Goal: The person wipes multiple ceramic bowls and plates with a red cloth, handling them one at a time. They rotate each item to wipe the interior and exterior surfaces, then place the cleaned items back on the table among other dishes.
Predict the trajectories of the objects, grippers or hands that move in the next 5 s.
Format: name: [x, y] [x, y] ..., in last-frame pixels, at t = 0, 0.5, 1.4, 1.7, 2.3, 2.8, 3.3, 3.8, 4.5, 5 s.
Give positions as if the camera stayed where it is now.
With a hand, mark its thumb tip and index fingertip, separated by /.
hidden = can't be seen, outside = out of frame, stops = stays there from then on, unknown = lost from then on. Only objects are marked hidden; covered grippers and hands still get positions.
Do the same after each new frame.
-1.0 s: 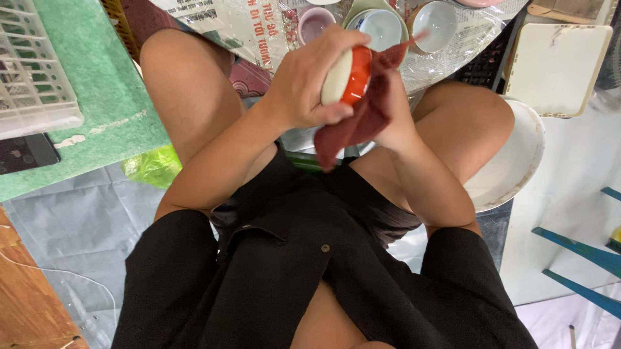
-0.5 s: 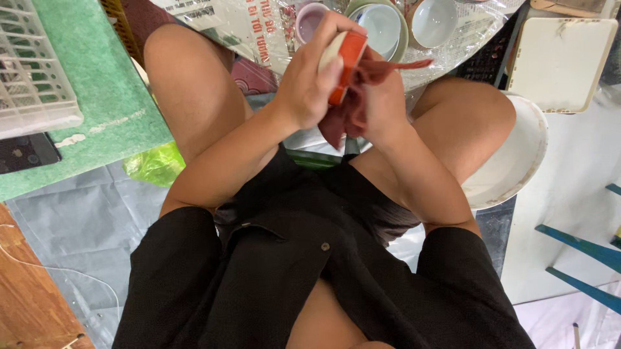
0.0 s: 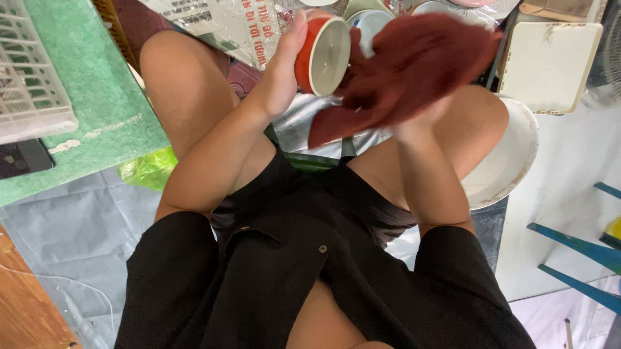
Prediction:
orange and cream ceramic bowl: [323, 54] [332, 56] [349, 60] [335, 72] [340, 67] [343, 81] [352, 78] [353, 78] [354, 79] [343, 79]
dark red cloth: [408, 73] [319, 69] [377, 88] [349, 87] [382, 72] [406, 78] [383, 72] [360, 91] [382, 67] [356, 67]
left hand: [295, 17]/[343, 30] [341, 75]/[354, 48] [347, 78]/[357, 38] [329, 34]/[370, 51] [326, 90]/[344, 24] [360, 130]/[348, 36] [347, 102]/[355, 45] [342, 89]/[354, 79] [352, 114]/[359, 42] [350, 113]/[350, 42]
right hand: [367, 64]/[365, 46] [339, 93]/[341, 72] [341, 95]/[360, 54] [322, 123]/[334, 90] [326, 96]/[353, 21] [356, 93]/[382, 28] [338, 79]/[357, 30] [331, 77]/[334, 46] [329, 68]/[345, 21] [368, 60]/[349, 45]

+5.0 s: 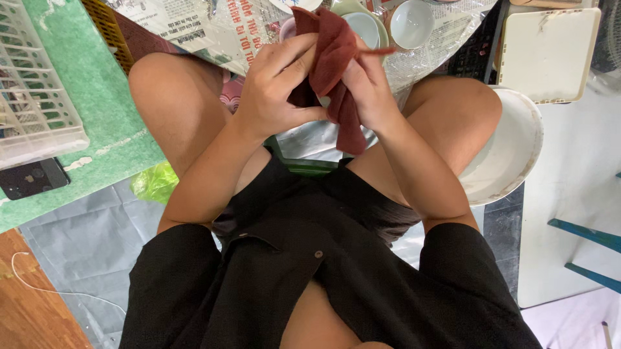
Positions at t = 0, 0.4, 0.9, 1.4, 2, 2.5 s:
orange and cream ceramic bowl: [323, 82] [319, 79] [315, 76] [314, 80] [324, 86] [322, 70]
dark red cloth: [336, 70] [340, 65] [331, 86] [335, 90] [351, 87] [350, 82]
left hand: [334, 114]/[323, 47] [327, 101]/[322, 34] [332, 109]/[319, 43] [325, 116]/[317, 42] [321, 125]/[325, 44] [329, 102]/[329, 29]
right hand: [345, 62]/[327, 49] [356, 41]/[341, 42] [336, 100]/[320, 53] [326, 130]/[318, 51] [328, 82]/[322, 37] [347, 67]/[320, 39]

